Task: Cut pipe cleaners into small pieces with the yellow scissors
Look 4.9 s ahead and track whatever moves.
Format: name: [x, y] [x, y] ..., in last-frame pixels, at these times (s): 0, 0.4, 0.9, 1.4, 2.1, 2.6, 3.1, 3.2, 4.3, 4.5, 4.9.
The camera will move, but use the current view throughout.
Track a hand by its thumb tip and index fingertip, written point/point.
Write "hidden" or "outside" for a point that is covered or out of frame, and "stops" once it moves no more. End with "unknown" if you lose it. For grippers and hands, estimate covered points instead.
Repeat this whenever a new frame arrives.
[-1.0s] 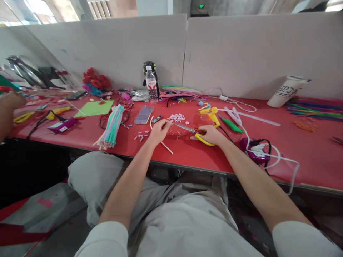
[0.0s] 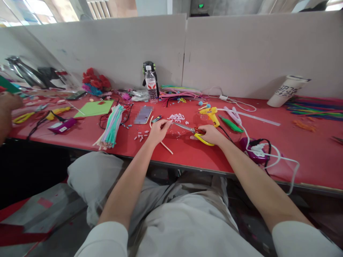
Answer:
short pink pipe cleaner piece: [171, 122] [163, 120] hidden hidden hidden hidden hidden hidden hidden hidden hidden
left hand: [171, 122]/[172, 125] [164, 120]/[164, 125] [151, 128]/[149, 130] [170, 123]/[170, 122] [169, 125]/[169, 125] [171, 124]/[168, 121] [170, 124]/[169, 120] [170, 124]/[169, 120] [168, 121]/[168, 124] [168, 120]/[167, 126] [170, 119]/[167, 129]

